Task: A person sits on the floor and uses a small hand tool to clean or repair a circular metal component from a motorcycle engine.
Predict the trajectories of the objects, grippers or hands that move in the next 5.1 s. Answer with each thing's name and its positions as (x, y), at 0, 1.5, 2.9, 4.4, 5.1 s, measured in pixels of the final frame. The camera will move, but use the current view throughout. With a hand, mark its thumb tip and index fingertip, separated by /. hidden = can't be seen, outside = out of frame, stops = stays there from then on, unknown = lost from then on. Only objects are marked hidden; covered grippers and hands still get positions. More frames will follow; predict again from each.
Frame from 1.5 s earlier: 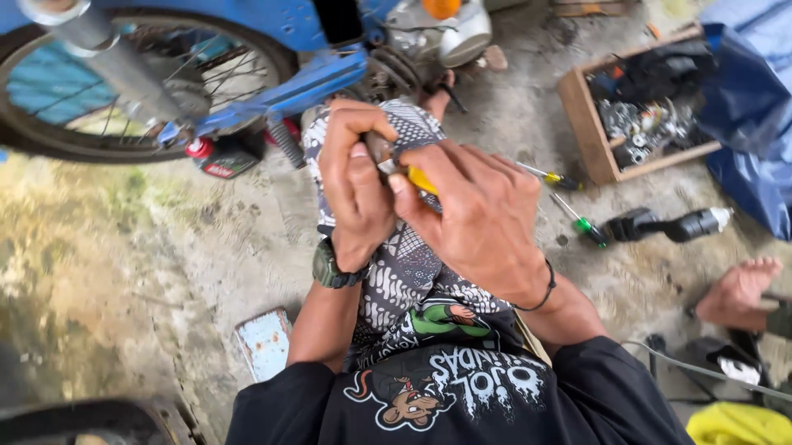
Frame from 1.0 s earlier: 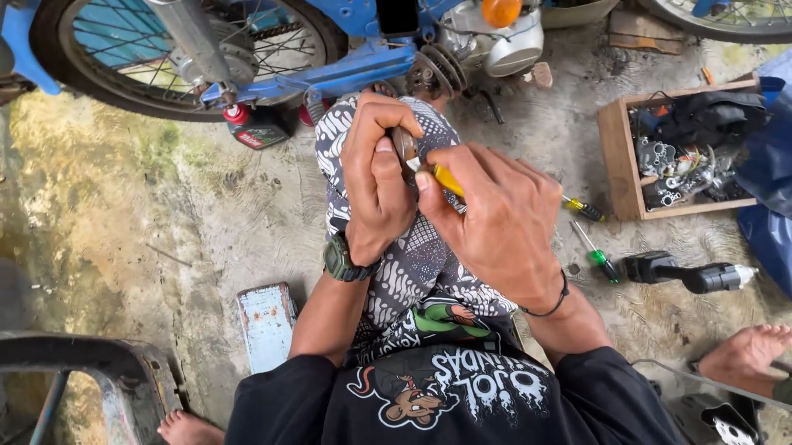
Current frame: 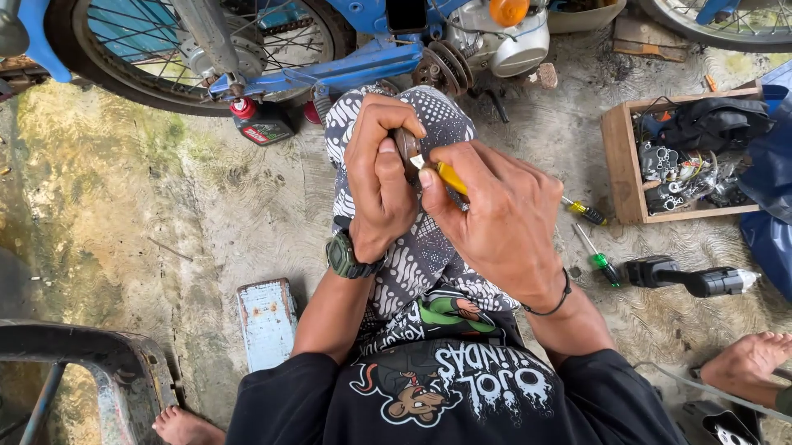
round brown metal engine part: (407, 153) (395, 153) (390, 161) (382, 158) (383, 158)
yellow utility knife: (450, 178) (436, 183) (426, 175) hidden hidden
left hand: (384, 138)/(418, 137) (373, 144)/(403, 139) (369, 150)/(398, 147) (366, 148)/(387, 141) (380, 150)/(395, 146)
right hand: (428, 166)/(438, 165) (413, 174)/(425, 178) (407, 170)/(420, 169) unknown

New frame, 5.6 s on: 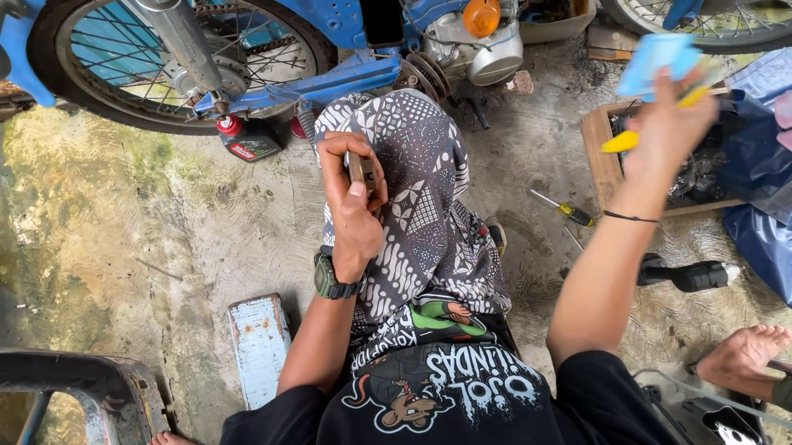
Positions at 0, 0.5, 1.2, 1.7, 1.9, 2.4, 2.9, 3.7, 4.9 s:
round brown metal engine part: (360, 172) (357, 179) (352, 180) (355, 179) (354, 178) (357, 179) (353, 179) (352, 179) (379, 179)
yellow utility knife: (634, 136) (548, 83) (511, 68) (505, 37) (500, 38) (495, 62) (489, 58) (491, 63) (455, 176)
small light blue packet: (656, 66) (530, 48) (498, 40) (492, 40) hidden hidden hidden hidden (435, 53)
left hand: (355, 179)/(365, 156) (349, 181)/(365, 161) (344, 182)/(358, 163) (346, 181)/(360, 163) (345, 180)/(360, 163) (349, 181)/(360, 164) (345, 180)/(359, 164) (343, 181)/(357, 163) (398, 168)/(389, 154)
right hand: (667, 71)/(682, 79) (541, 48)/(552, 68) (501, 34)/(513, 46) (498, 34)/(501, 41) (491, 35)/(493, 46) (484, 32)/(493, 37) (468, 9)/(488, 23) (474, 13)/(491, 24) (436, 168)/(436, 156)

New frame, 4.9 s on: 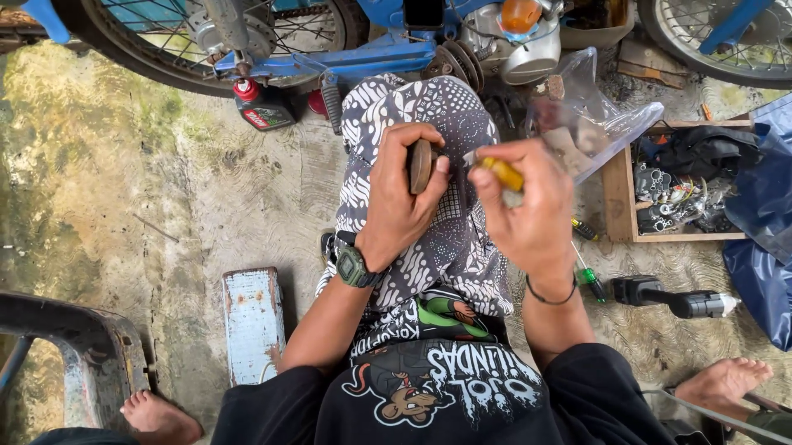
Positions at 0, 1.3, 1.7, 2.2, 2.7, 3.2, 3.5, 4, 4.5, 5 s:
round brown metal engine part: (421, 166) (419, 173) (419, 174) (416, 170) (414, 174) (418, 184) (418, 184) (412, 174) (407, 168) (413, 175)
yellow utility knife: (501, 173) (456, 177) (458, 186) (456, 169) (456, 176) (460, 198) (454, 204) (447, 200) (444, 193) (450, 187)
left hand: (442, 157)/(435, 141) (440, 180)/(437, 150) (438, 188)/(438, 150) (437, 177)/(437, 150) (436, 169)/(434, 152) (446, 185)/(439, 164) (446, 182)/(439, 166) (437, 165)/(428, 159) (432, 164)/(422, 154) (438, 169)/(427, 158)
right hand: (484, 162)/(483, 149) (436, 167)/(439, 167) (433, 174)/(437, 174) (433, 164)/(434, 167) (436, 163)/(435, 168) (436, 186)/(434, 186) (430, 190)/(433, 186) (425, 186)/(427, 188) (423, 183)/(426, 184) (428, 172)/(430, 178)

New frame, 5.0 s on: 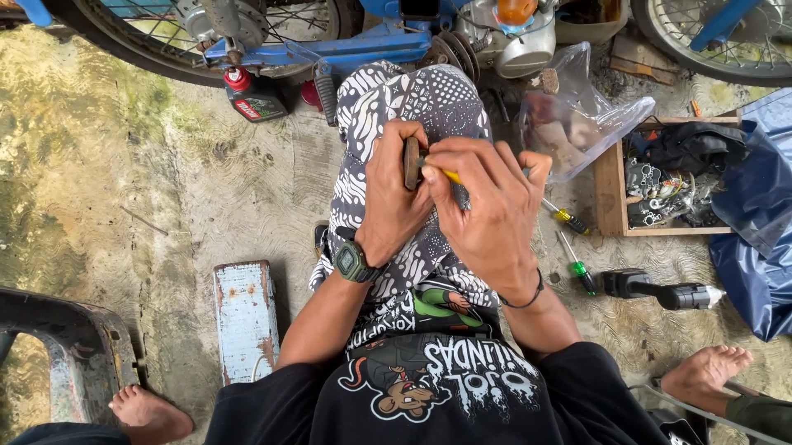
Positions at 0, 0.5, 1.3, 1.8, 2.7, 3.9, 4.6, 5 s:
round brown metal engine part: (412, 163) (412, 164) (416, 168) (417, 172) (418, 175) (422, 180) (422, 170) (419, 170)
yellow utility knife: (450, 176) (456, 176) (455, 165) (459, 178) (456, 172) (462, 181) (473, 181) (470, 177)
left hand: (438, 157)/(426, 146) (437, 158)/(428, 147) (443, 158)/(431, 152) (447, 161)/(431, 153) (445, 163)/(432, 156) (447, 167)/(434, 160) (455, 178)/(432, 137) (447, 175)/(428, 139)
right hand: (428, 159)/(429, 166) (430, 163)/(432, 167) (432, 158)/(437, 161) (432, 168)/(439, 167) (434, 164)/(441, 167) (438, 168)/(445, 173) (447, 169)/(450, 179) (445, 166)/(446, 175)

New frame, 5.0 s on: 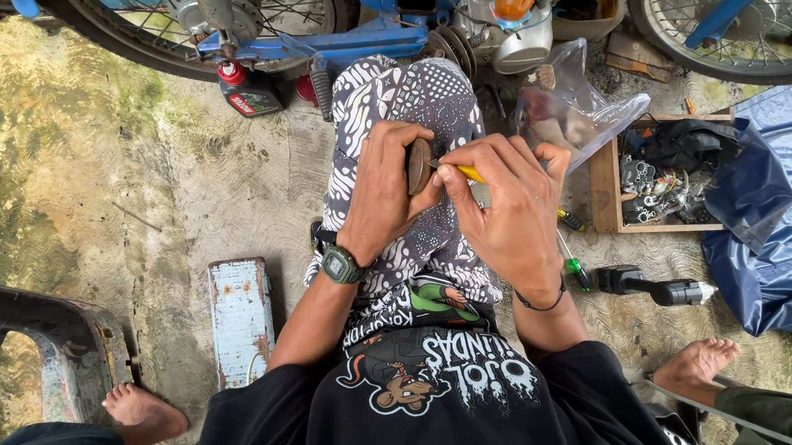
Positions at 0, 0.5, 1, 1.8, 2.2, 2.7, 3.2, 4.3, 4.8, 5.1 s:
yellow utility knife: (469, 173) (460, 175) (452, 167) stops
left hand: (446, 172)/(428, 136) (436, 166)/(428, 121) (441, 166)/(428, 145) (433, 163)/(420, 138) stops
right hand: (445, 162)/(446, 171) (438, 162)/(438, 167) (426, 159)/(435, 163) (430, 159)/(432, 162) (433, 150)/(434, 159) (432, 153)/(432, 161) (431, 155)/(433, 164) stops

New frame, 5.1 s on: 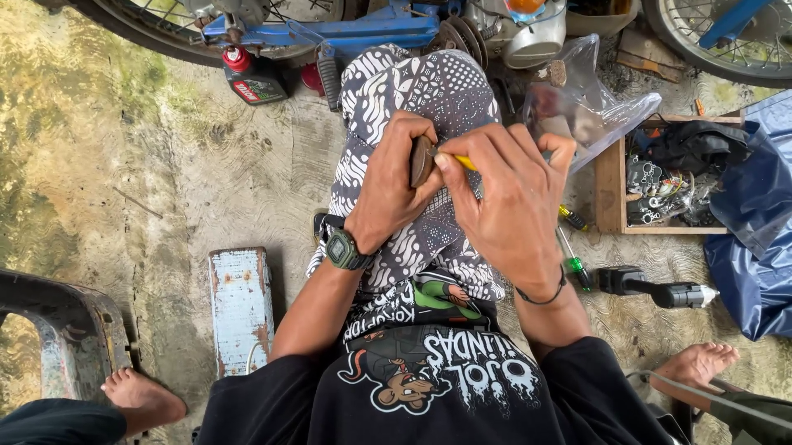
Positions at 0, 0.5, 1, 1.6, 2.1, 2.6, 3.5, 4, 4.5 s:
round brown metal engine part: (421, 162) (422, 164) (421, 162) (423, 166) (425, 169) (427, 198) (423, 173) (422, 155) (426, 151)
yellow utility knife: (464, 162) (463, 167) (462, 168) (466, 168) (471, 162) (503, 184) (459, 187) (468, 168) (471, 169)
left hand: (442, 157)/(435, 144) (444, 159)/(435, 145) (444, 159)/(435, 146) (445, 161)/(437, 149) (450, 166)/(438, 147) (462, 209)/(445, 165) (379, 170)/(446, 147) (445, 164)/(431, 103) (443, 150)/(442, 103)
right hand: (442, 154)/(446, 164) (440, 158)/(446, 166) (438, 156)/(446, 165) (443, 155)/(449, 167) (448, 153)/(450, 164) (484, 173)/(473, 170) (432, 186)/(447, 145) (432, 164)/(447, 127) (457, 163)/(441, 122)

